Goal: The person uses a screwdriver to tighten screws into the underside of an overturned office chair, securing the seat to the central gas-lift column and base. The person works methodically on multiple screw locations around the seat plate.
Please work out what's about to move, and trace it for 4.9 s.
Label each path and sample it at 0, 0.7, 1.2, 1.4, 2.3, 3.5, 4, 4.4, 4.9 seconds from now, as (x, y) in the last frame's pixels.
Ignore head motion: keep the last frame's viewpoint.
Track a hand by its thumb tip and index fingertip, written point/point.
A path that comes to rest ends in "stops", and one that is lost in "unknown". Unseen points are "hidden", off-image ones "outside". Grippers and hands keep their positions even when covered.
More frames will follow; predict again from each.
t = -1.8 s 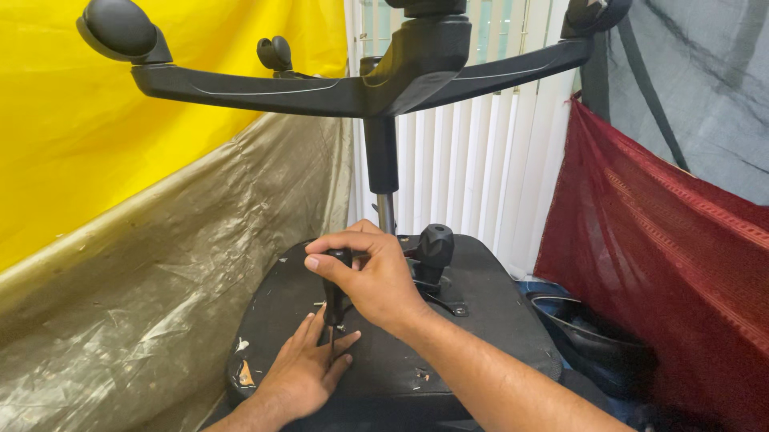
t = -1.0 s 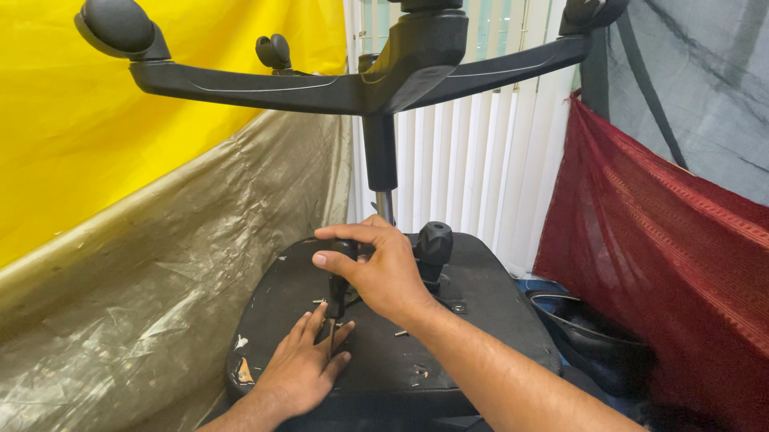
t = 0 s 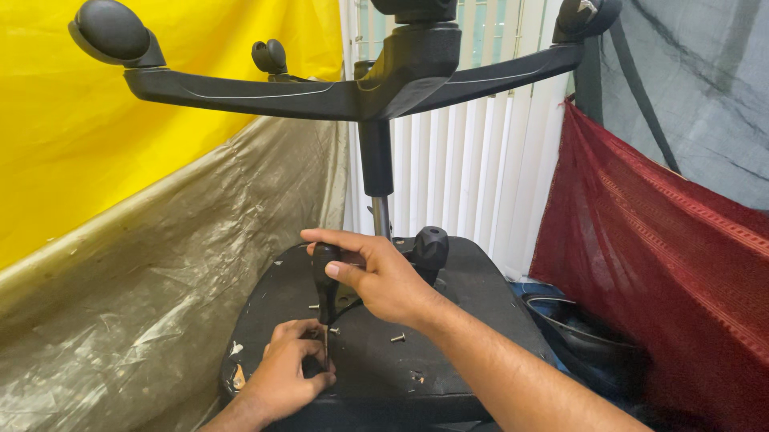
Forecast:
left hand: (330, 383)/(329, 367) (329, 379)/(325, 365) (330, 378)/(324, 362) (330, 378)/(324, 363) (326, 377)/(322, 359) (332, 378)/(323, 362) (334, 378)/(321, 364) (326, 370)/(339, 352) (325, 364)/(333, 352)
right hand: (324, 270)/(302, 234) (320, 259)/(301, 241) (309, 274)/(296, 252) (307, 274)/(290, 254) (303, 290)/(292, 262) (317, 275)/(304, 264) (309, 270)/(312, 239) (317, 267)/(305, 246) (326, 251)/(320, 236)

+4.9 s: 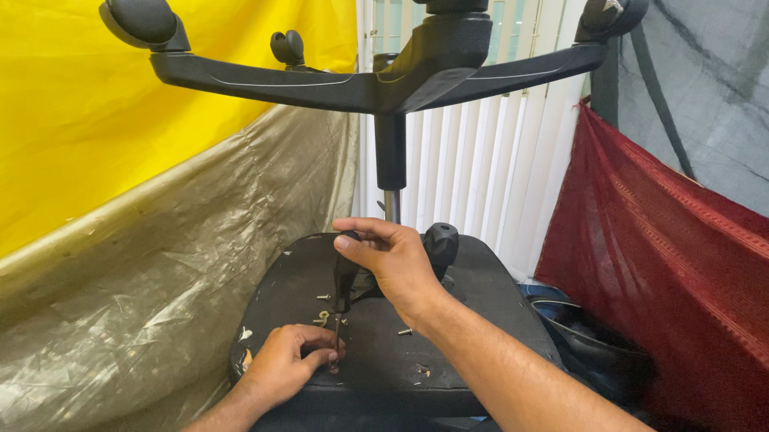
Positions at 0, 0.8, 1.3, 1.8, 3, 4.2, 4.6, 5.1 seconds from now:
black-handled screwdriver: (342, 298) (336, 299) (332, 301) stops
right hand: (339, 244)/(334, 229) (329, 254)/(326, 227) (335, 251)/(316, 232) (323, 259)/(324, 237) (321, 264)/(315, 242) (310, 287)/(303, 253) (320, 278)/(298, 253) (309, 273)/(310, 251)

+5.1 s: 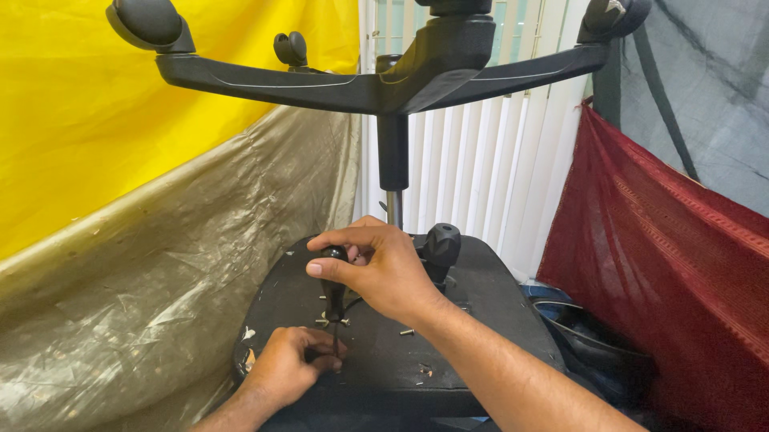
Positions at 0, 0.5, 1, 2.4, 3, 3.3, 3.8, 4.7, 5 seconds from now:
right hand: (311, 273)/(312, 251) (331, 261)/(310, 244) (323, 258)/(316, 240) (330, 260)/(328, 239) (330, 266)/(332, 238) (336, 263)/(332, 236) (345, 268)/(321, 241) (330, 262)/(328, 231) (327, 259)/(333, 233)

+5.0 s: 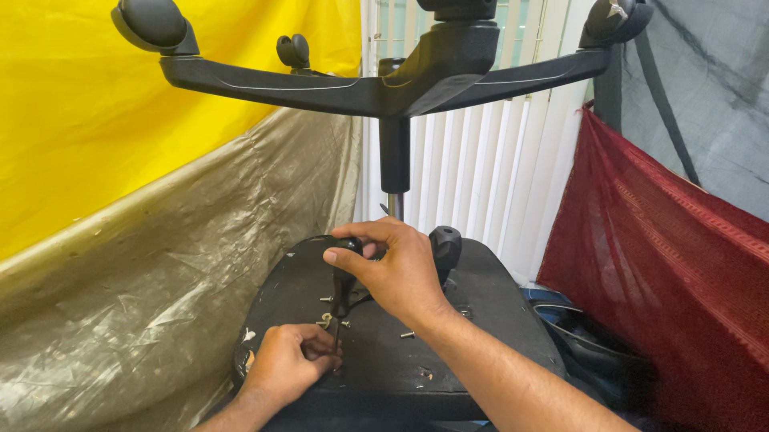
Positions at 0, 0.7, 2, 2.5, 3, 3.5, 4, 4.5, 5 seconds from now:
left hand: (333, 362)/(336, 350) (336, 366)/(342, 346) (335, 357)/(334, 345) (336, 361)/(339, 346) (328, 365)/(343, 346) (329, 366)/(344, 346) (330, 354)/(342, 338) (332, 353)/(345, 337) (323, 356)/(349, 340)

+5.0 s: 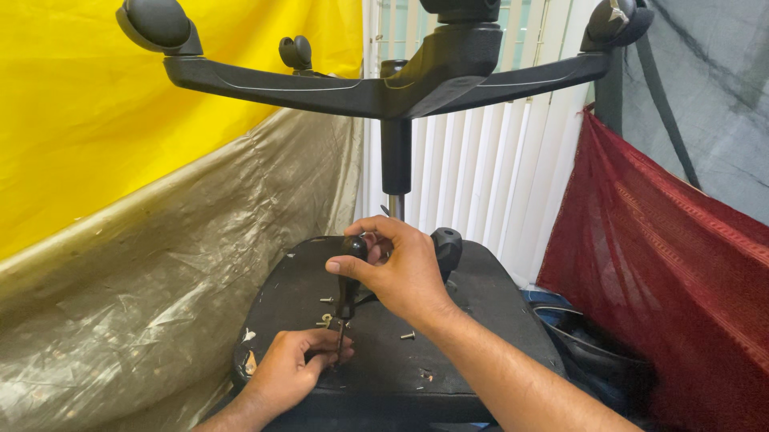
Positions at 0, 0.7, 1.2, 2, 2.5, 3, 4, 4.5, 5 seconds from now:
right hand: (329, 269)/(347, 239) (337, 261)/(333, 236) (337, 263)/(320, 238) (340, 258)/(322, 230) (329, 259)/(319, 232) (335, 261)/(323, 231) (334, 265)/(322, 240) (333, 262)/(321, 236) (330, 261)/(314, 239)

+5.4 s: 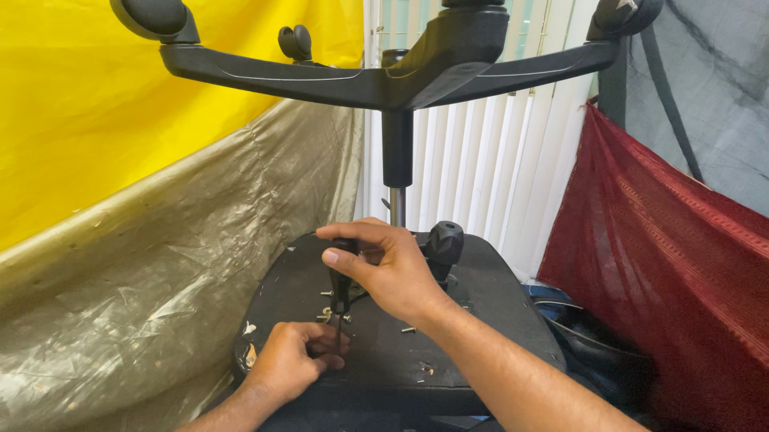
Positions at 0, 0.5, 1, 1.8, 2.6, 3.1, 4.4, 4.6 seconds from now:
right hand: (329, 257)/(321, 236) (338, 254)/(321, 229) (323, 266)/(325, 231) (335, 256)/(326, 227) (330, 264)/(319, 226) (323, 264)/(323, 232) (343, 250)/(331, 220) (343, 253)/(325, 221)

